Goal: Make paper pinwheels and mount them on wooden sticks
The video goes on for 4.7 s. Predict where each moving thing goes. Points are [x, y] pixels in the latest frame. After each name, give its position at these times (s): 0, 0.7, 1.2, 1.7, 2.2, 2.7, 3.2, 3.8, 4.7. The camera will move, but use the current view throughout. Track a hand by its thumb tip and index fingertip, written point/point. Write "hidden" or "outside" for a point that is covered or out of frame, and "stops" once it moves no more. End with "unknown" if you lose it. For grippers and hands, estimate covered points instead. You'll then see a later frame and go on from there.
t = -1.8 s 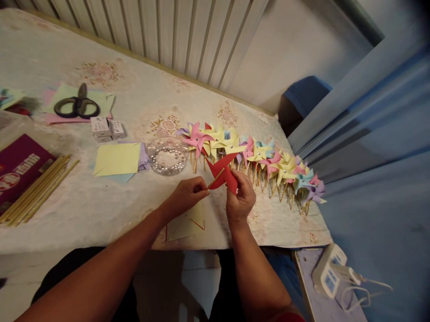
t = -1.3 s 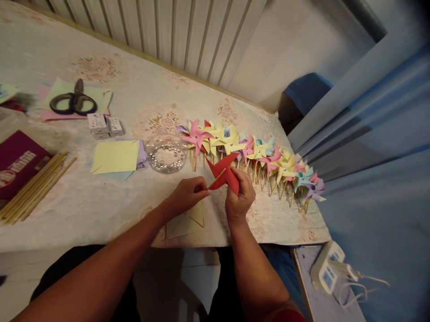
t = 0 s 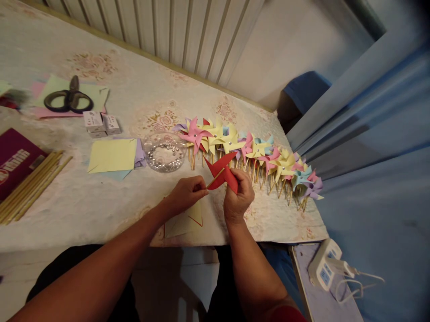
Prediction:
red paper pinwheel on wooden stick: [221, 172] [212, 161] [206, 158] [207, 159] [209, 162] [209, 162] [211, 166] [207, 165] [209, 168]
right hand: [232, 179]/[229, 171] [235, 175]/[237, 168] [231, 174]/[230, 169] [231, 174]/[231, 169] [226, 173]/[232, 162] [231, 177]/[233, 173] [222, 181]/[217, 173] [216, 179]/[211, 165] [216, 177]/[213, 166]

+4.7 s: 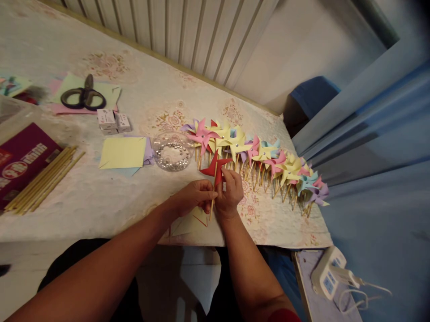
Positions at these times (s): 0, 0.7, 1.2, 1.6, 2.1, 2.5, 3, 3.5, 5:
red paper pinwheel on wooden stick: [216, 169] [215, 171] [215, 170] [214, 170] [214, 169] [214, 170] [214, 170] [214, 169] [215, 160]
left hand: [219, 195]/[211, 198] [220, 195]/[211, 198] [221, 195]/[210, 197] [220, 195]/[209, 198] [220, 194]/[210, 197] [219, 195]/[209, 197] [220, 195]/[210, 198] [218, 194]/[209, 197] [215, 186]/[210, 188]
right hand: [223, 178]/[221, 167] [223, 179]/[219, 167] [224, 179]/[219, 170] [224, 180]/[220, 169] [223, 179]/[218, 169] [223, 179]/[218, 169] [224, 179]/[217, 171] [224, 180]/[218, 170] [239, 177]/[236, 170]

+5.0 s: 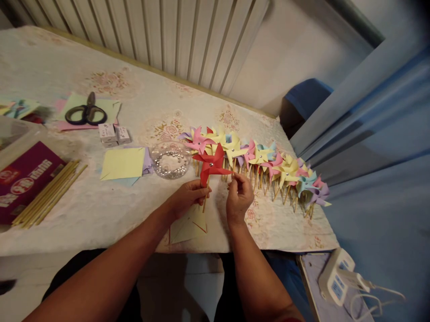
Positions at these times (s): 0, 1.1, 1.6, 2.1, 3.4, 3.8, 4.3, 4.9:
red paper pinwheel on wooden stick: [211, 166] [211, 171] [215, 169] [216, 170] [217, 172] [218, 171] [223, 172] [224, 176]
right hand: [236, 181]/[233, 175] [231, 180]/[232, 174] [232, 180]/[235, 171] [223, 182]/[226, 176] [220, 179]/[220, 180] [221, 180]/[222, 180] [237, 178]/[241, 168] [231, 182]/[230, 177]

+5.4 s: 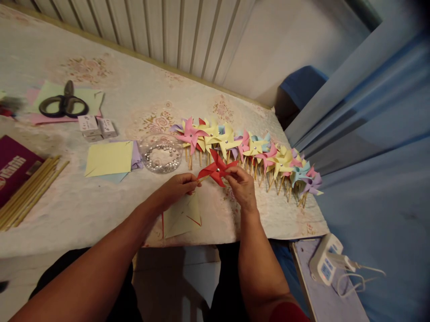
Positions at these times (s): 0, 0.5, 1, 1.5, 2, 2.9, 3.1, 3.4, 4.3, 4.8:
red paper pinwheel on wooden stick: [218, 170] [218, 170] [218, 170] [217, 169] [209, 159] [203, 153] [205, 155] [203, 155] [194, 155] [194, 156]
left hand: [200, 184]/[200, 188] [200, 184]/[200, 188] [201, 185]/[200, 188] [201, 185]/[200, 188] [199, 181]/[197, 185] [198, 177]/[198, 181] [199, 177]/[197, 181] [197, 176]/[193, 178] [191, 171]/[186, 176] [192, 174]/[188, 179]
right hand: [226, 176]/[224, 173] [222, 177]/[222, 174] [222, 176]/[221, 177] [224, 175]/[222, 177] [230, 173]/[229, 173] [188, 188]/[194, 188] [188, 187]/[193, 187] [189, 188]/[193, 186] [188, 191]/[191, 189] [188, 191]/[191, 189]

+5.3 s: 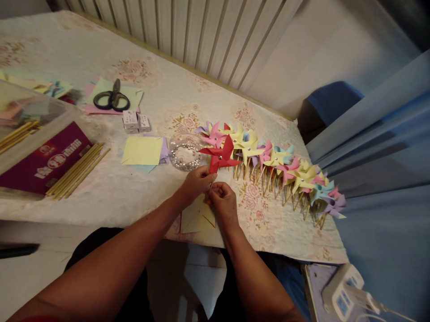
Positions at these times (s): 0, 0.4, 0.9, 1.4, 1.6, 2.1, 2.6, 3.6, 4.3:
red paper pinwheel on wooden stick: [220, 158] [220, 158] [225, 158] [230, 157] [234, 159] [238, 158] [234, 155] [231, 155] [228, 155]
left hand: [217, 175]/[209, 180] [218, 176]/[209, 181] [220, 184]/[214, 185] [225, 185]/[219, 185] [226, 187]/[221, 186] [226, 186]/[221, 187] [225, 184]/[219, 185] stops
right hand: [208, 190]/[211, 189] [209, 190]/[211, 189] [211, 188]/[214, 188] [216, 188]/[219, 189] [221, 191]/[224, 190] [227, 186]/[228, 185] [223, 184]/[224, 184] stops

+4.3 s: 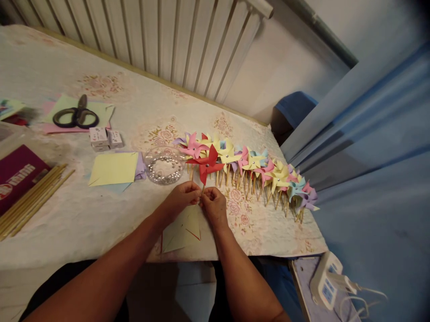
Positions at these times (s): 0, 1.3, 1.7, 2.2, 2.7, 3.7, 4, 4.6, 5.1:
red paper pinwheel on wooden stick: [207, 165] [205, 166] [204, 166] [204, 166] [204, 166] [204, 165] [211, 168] [220, 182] [221, 186]
left hand: [204, 193]/[198, 195] [203, 192]/[198, 194] [203, 192]/[198, 194] [203, 192]/[199, 194] [203, 192]/[199, 194] [201, 190]/[196, 191] [179, 194]/[177, 197] [144, 214]/[147, 212] [145, 213]/[146, 210]
right hand: [202, 195]/[203, 194] [201, 195]/[202, 194] [201, 195]/[202, 194] [201, 195]/[202, 194] [201, 195]/[202, 194] [202, 195]/[203, 194] [204, 197]/[205, 195] [214, 215]/[214, 211] [221, 218]/[218, 216]

